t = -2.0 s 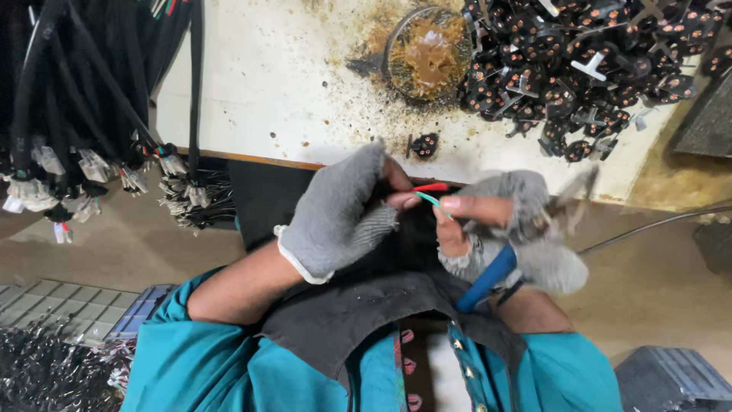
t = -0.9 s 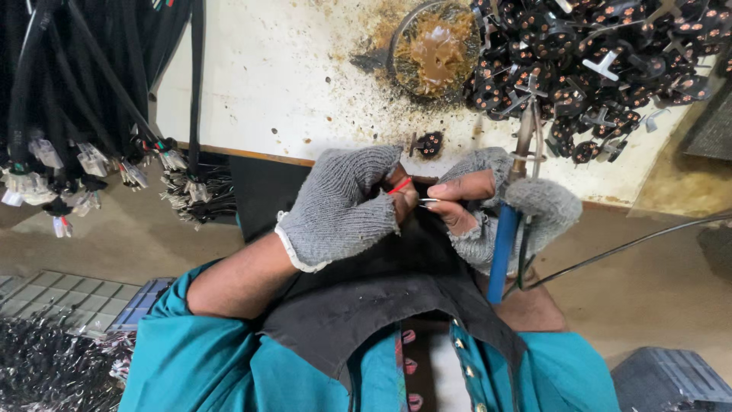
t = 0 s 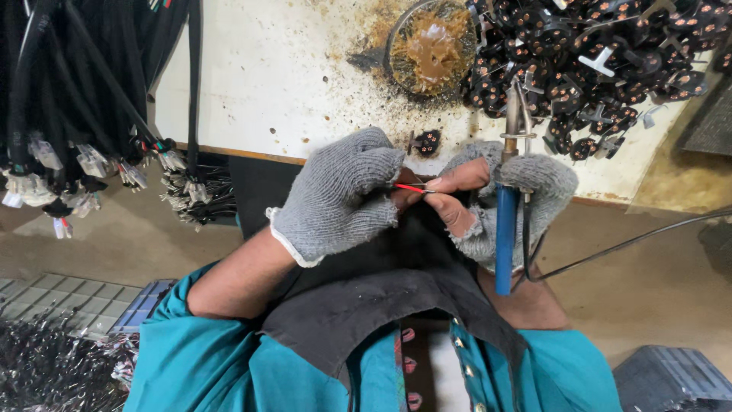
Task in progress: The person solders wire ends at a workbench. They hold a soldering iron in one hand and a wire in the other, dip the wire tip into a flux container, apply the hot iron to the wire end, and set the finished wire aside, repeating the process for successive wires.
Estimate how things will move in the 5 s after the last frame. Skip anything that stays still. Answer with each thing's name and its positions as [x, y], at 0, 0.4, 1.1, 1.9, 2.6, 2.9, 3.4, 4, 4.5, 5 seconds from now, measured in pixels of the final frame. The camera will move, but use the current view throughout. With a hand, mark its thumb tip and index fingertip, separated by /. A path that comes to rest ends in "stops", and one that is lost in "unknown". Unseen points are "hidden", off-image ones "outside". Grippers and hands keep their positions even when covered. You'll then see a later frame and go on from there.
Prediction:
blue-handled soldering iron: [509, 185] [525, 201] [473, 167] [469, 222] [458, 215] [456, 216] [461, 220] [455, 219] [501, 184] [506, 182]
black cable with colored wire ends: [406, 188] [364, 179] [353, 79] [403, 161] [408, 160] stops
left hand: [406, 203]/[400, 174] [386, 173]/[369, 173] [388, 86]/[365, 80] [404, 175]/[398, 148] [410, 178]/[409, 139] [409, 180]/[411, 138] [410, 179]/[411, 137] [411, 182]/[410, 139] [408, 174]/[407, 141] [414, 174]/[410, 144]
right hand: [454, 188]/[465, 181] [454, 168]/[460, 162] [422, 159]/[442, 165] [447, 216]/[461, 199] [436, 198]/[447, 227] [443, 204]/[453, 226] [441, 205]/[457, 217] [436, 210]/[448, 227] [462, 165]/[463, 167] [436, 167]/[461, 150]

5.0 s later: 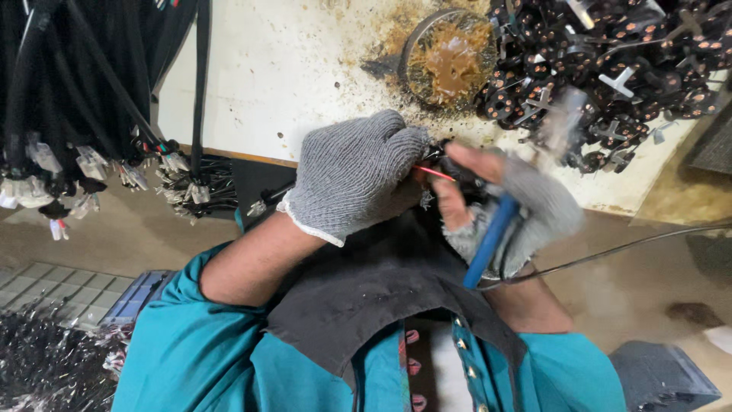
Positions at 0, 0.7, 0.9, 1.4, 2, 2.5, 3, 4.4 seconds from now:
blue-handled soldering iron: [515, 192] [520, 184] [514, 189] [515, 191] [519, 206] [537, 207] [527, 205] [488, 198]
black cable with colored wire ends: [419, 167] [420, 175] [418, 182] [418, 186] [416, 192] [368, 74] [371, 160] [396, 232]
round black switch with copper contacts: [436, 153] [440, 154] [442, 153] [438, 151] [419, 135] hidden hidden [442, 182]
left hand: [420, 179]/[417, 150] [407, 194]/[409, 166] [407, 203]/[404, 158] [399, 204]/[410, 175] [427, 208]/[416, 194] [403, 81]/[379, 83] [398, 168]/[380, 154] [405, 241]/[385, 228]
right hand: [444, 175]/[469, 158] [438, 178]/[469, 157] [430, 186]/[455, 168] [433, 190]/[452, 179] [443, 201]/[452, 196] [466, 176]/[478, 172] [452, 179]/[472, 164] [470, 176]/[448, 164]

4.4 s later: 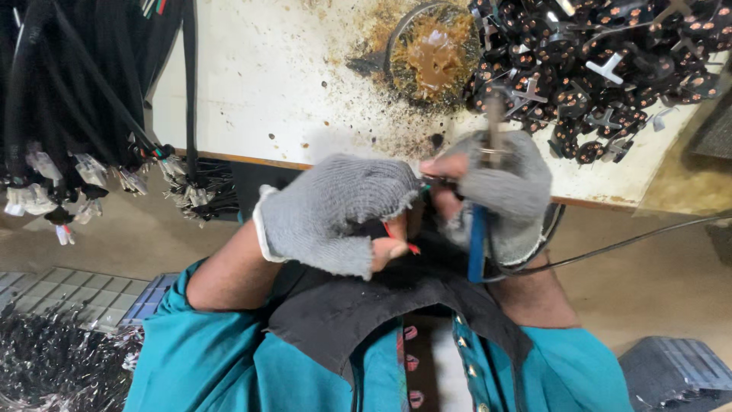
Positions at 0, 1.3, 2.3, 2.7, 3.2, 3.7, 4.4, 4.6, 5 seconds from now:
blue-handled soldering iron: [484, 192] [477, 165] [468, 215] [464, 217] [448, 216] [469, 218] [451, 217] [451, 218] [574, 192]
black cable with colored wire ends: [391, 229] [408, 142] [411, 136] stops
round black switch with copper contacts: [435, 177] [417, 134] [421, 134] stops
left hand: [400, 238]/[381, 226] [405, 165]/[396, 131] [408, 154]/[402, 133] [412, 156]/[409, 130] [411, 165]/[406, 136] [412, 159]/[405, 137] [413, 169]/[402, 143] [409, 168]/[407, 133] [412, 151]/[403, 135]
right hand: [465, 170]/[443, 160] [431, 152]/[433, 126] [436, 220]/[454, 197] [437, 216]/[450, 192] [434, 189]/[444, 217] [451, 199]/[467, 202] [437, 201]/[457, 215] [433, 211]/[437, 212] [547, 166]/[552, 166]

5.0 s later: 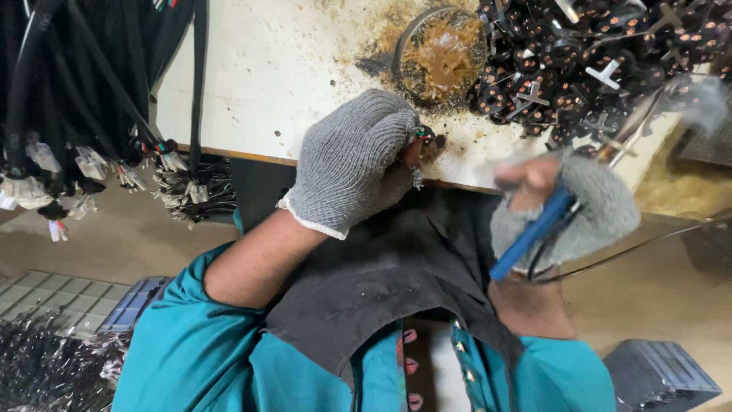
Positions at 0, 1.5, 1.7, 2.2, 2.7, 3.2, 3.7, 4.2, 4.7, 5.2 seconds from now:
blue-handled soldering iron: [570, 192] [528, 186] [488, 188] [460, 214] [506, 175] [512, 184] [475, 168] [480, 175] [514, 187] [514, 201]
black cable with colored wire ends: [414, 136] [415, 134] [416, 135] [417, 132] [417, 129] [378, 170] hidden hidden hidden hidden
round black switch with copper contacts: [424, 135] [426, 134] [425, 135] [427, 134] [437, 132] [458, 154] hidden hidden hidden hidden
black cable with colored wire ends: [198, 80] [198, 80] [198, 80] [198, 80] [198, 80] [198, 80] [201, 62] [205, 44] [312, 180] [413, 206]
round black switch with copper contacts: hidden [471, 146] [465, 146] [450, 146] [449, 124] [449, 124] [445, 130] [432, 146] stops
left hand: [413, 152]/[405, 135] [415, 154]/[405, 139] [412, 153]/[406, 135] [411, 161]/[405, 139] [409, 147]/[405, 127] [365, 194]/[367, 151] [457, 127]/[457, 100] [221, 71]/[188, 59] [299, 195]/[291, 184] [417, 227]/[411, 203]
right hand: [544, 168]/[549, 168] [473, 159]/[483, 158] [455, 159]/[453, 154] [434, 193]/[456, 174] [458, 153]/[464, 140] [446, 157]/[463, 128] [449, 147]/[453, 145] [423, 156]/[442, 162] [437, 187]/[453, 156] [437, 202]/[435, 189]

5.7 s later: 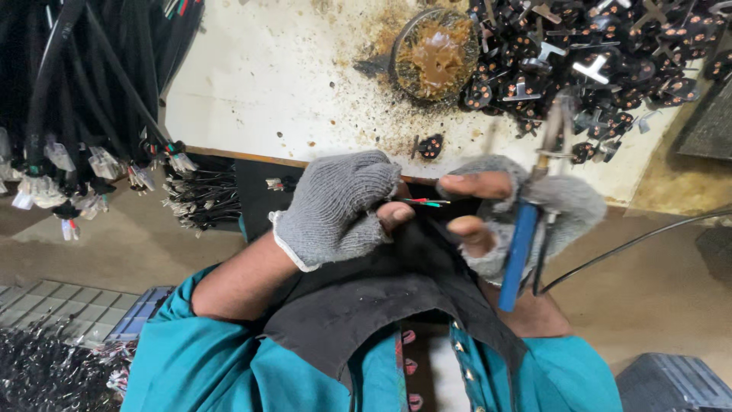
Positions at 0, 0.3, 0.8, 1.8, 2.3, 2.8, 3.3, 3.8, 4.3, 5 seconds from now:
blue-handled soldering iron: [531, 201] [533, 209] [523, 173] [519, 187] [510, 189] [510, 221] [495, 183] [493, 199] [478, 236] [461, 231]
black cable with colored wire ends: [409, 200] [416, 199] [417, 190] [415, 179] [406, 177] [402, 185] [367, 75] [393, 165] [408, 166] [417, 168]
left hand: [409, 217]/[396, 198] [412, 208]/[405, 192] [403, 215]/[423, 180] [417, 193]/[397, 173] [418, 192]/[398, 172] [412, 195]/[400, 179] [396, 86]/[371, 81] [398, 175]/[391, 159] [403, 182]/[400, 159] [408, 180]/[413, 146]
right hand: [454, 220]/[457, 192] [437, 203]/[444, 187] [439, 178]/[444, 167] [440, 183]/[452, 177] [439, 191]/[449, 175] [439, 201]/[450, 191] [439, 166]/[457, 165] [451, 164]/[470, 163] [462, 229]/[478, 219] [446, 213]/[458, 240]

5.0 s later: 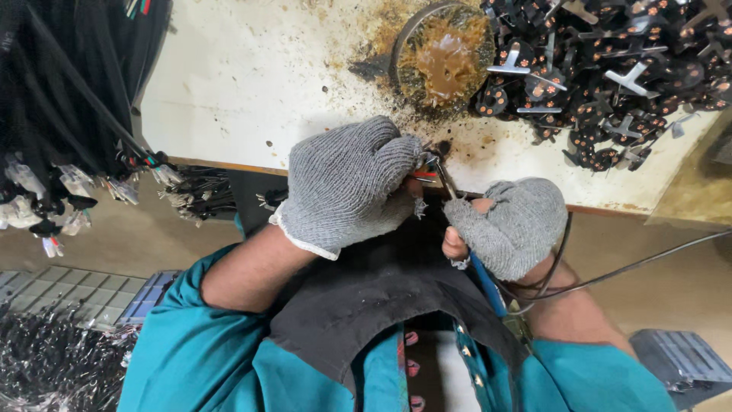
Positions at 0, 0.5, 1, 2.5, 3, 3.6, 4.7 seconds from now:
blue-handled soldering iron: [467, 231] [470, 230] [476, 235] [478, 214] [476, 217] [526, 208] [522, 188]
right hand: [451, 212]/[464, 240] [447, 217]/[465, 230] [450, 238]/[461, 215] [453, 212]/[466, 191] [451, 212]/[459, 197] [479, 195]/[476, 198] [439, 181]/[453, 170]

